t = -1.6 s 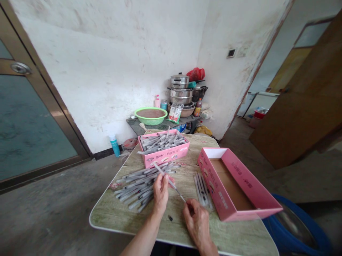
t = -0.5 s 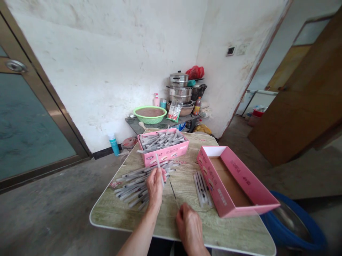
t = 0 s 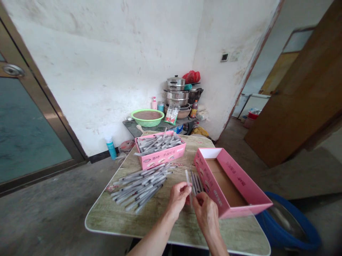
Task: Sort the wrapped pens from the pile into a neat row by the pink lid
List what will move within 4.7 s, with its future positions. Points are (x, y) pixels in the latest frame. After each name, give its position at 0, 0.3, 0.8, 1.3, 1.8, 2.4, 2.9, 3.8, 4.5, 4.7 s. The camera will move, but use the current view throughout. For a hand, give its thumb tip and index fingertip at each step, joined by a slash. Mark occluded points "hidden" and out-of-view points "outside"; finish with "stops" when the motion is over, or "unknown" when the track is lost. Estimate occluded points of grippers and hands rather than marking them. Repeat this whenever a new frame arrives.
translucent gray pen: (189, 185) (187, 183) (180, 180) (189, 181) (223, 172) (215, 176) hidden hidden hidden hidden
thin dark pen refill: (193, 185) (190, 182) (185, 181) (191, 177) (226, 164) hidden hidden hidden hidden hidden
left hand: (192, 187)/(192, 185) (192, 188)/(192, 188) (185, 186)/(185, 184) (190, 188)/(191, 183) (180, 192)/(183, 184) (173, 192)/(177, 185) (155, 174)/(158, 171) (163, 171)/(165, 169) (159, 169)/(160, 168) (167, 176)/(168, 175)
right hand: (195, 195)/(195, 203) (193, 194)/(193, 202) (187, 195)/(184, 199) (194, 190)/(193, 193) (230, 181)/(230, 183) (223, 183)/(222, 188) (222, 176)/(221, 178) (172, 192)/(169, 196) (159, 188)/(156, 191) (175, 177)/(171, 182)

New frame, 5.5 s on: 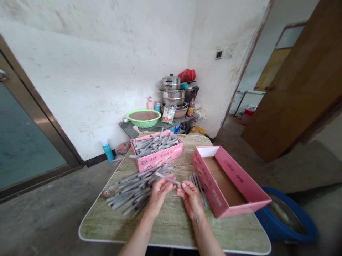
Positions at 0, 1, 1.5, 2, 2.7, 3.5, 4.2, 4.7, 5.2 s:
translucent gray pen: (169, 179) (165, 177) stops
left hand: (172, 183)/(174, 176) (171, 181)/(174, 182) (171, 181)/(173, 184) (170, 181)/(172, 182) (170, 180)/(172, 182) (170, 181)/(172, 182) (168, 179)/(170, 181) (172, 182)/(174, 184) (171, 183)/(174, 185)
right hand: (183, 184)/(182, 183) (178, 186)/(177, 194) (176, 188)/(175, 193) (176, 187)/(174, 193) (175, 188)/(174, 193) (177, 185)/(173, 193) (176, 189)/(176, 190) stops

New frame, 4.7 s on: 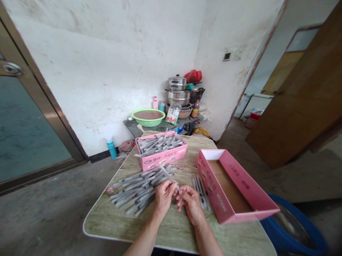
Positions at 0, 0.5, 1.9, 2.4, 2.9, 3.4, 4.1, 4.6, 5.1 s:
translucent gray pen: (169, 176) (169, 177) (180, 183) (192, 190) stops
left hand: (176, 184)/(178, 186) (175, 185)/(177, 187) (182, 192)/(182, 186) (194, 201)/(194, 190) (191, 200)/(196, 194) (180, 192)/(183, 183) (150, 179)/(154, 179) (166, 171)/(168, 169) (179, 184)/(180, 184)
right hand: (180, 191)/(180, 192) (181, 191)/(179, 191) (202, 210)/(201, 212) (199, 207)/(197, 210) (200, 196)/(197, 200) (192, 193)/(193, 191) (182, 200)/(180, 197) (187, 198)/(182, 195) (183, 199)/(180, 198)

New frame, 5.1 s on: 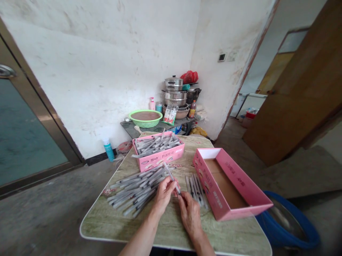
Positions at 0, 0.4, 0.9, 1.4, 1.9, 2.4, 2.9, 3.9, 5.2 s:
translucent gray pen: (172, 178) (172, 179) (171, 178) (169, 178) (167, 177) (160, 174) (180, 183) (186, 187) (184, 187)
thin dark pen refill: hidden hidden hidden hidden (179, 193) (190, 204) (194, 194) hidden hidden
left hand: (176, 183)/(178, 183) (177, 182)/(177, 183) (177, 182)/(177, 184) (174, 180)/(175, 181) (173, 179)/(173, 180) (166, 176)/(168, 176) (184, 194)/(181, 182) (188, 199)/(188, 185) (153, 181)/(155, 179)
right hand: (180, 197)/(177, 197) (180, 196)/(179, 196) (181, 195)/(177, 197) (180, 197)/(178, 198) (182, 197)/(179, 199) (201, 219)/(199, 219) (201, 206)/(200, 211) (196, 201)/(195, 206) (183, 201)/(181, 199)

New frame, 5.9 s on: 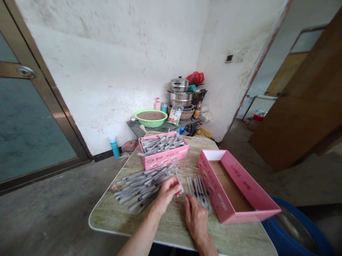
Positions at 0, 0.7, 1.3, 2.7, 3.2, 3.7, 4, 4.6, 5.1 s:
translucent gray pen: (178, 179) (182, 180) (188, 186) (179, 183) (179, 183) (178, 184) (178, 184) (188, 174) (187, 159)
left hand: (182, 185)/(182, 184) (185, 189)/(187, 189) (179, 186)/(180, 182) (182, 186)/(184, 188) (182, 185)/(183, 187) (180, 184)/(180, 187) (180, 185)/(179, 189) (178, 185)/(179, 182) (161, 175)/(163, 175)
right hand: (187, 201)/(185, 198) (187, 200)/(183, 198) (207, 189)/(204, 186) (188, 198)/(183, 205) (189, 198)/(183, 203) (191, 197)/(182, 204) (190, 197)/(182, 203) (191, 180)/(191, 187) (190, 161)/(187, 164)

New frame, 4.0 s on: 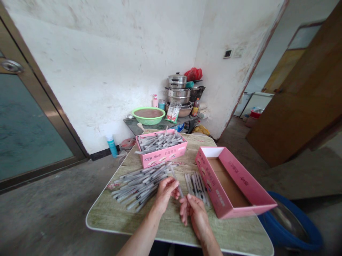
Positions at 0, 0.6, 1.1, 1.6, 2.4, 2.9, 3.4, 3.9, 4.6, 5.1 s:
translucent gray pen: (177, 182) (187, 171) (186, 156) (188, 158) stops
translucent gray pen: hidden hidden hidden hidden (174, 175) (174, 174) (174, 175) (174, 174) (173, 175) (165, 168)
left hand: (178, 182)/(178, 186) (176, 182)/(177, 179) (159, 173)/(161, 173) (163, 173)/(166, 169) (176, 179)/(179, 177) (176, 178)/(178, 176) (177, 178)/(179, 178) (177, 178)/(179, 175) (175, 177)/(178, 173) (169, 174)/(171, 169)
right hand: (189, 194)/(180, 201) (190, 177)/(189, 184) (188, 159)/(186, 161) (185, 175)/(185, 172) (181, 191)/(179, 199) (183, 189)/(179, 198) (181, 190)/(179, 197) (182, 190)/(178, 197) (182, 191)/(179, 196) (190, 205)/(190, 212)

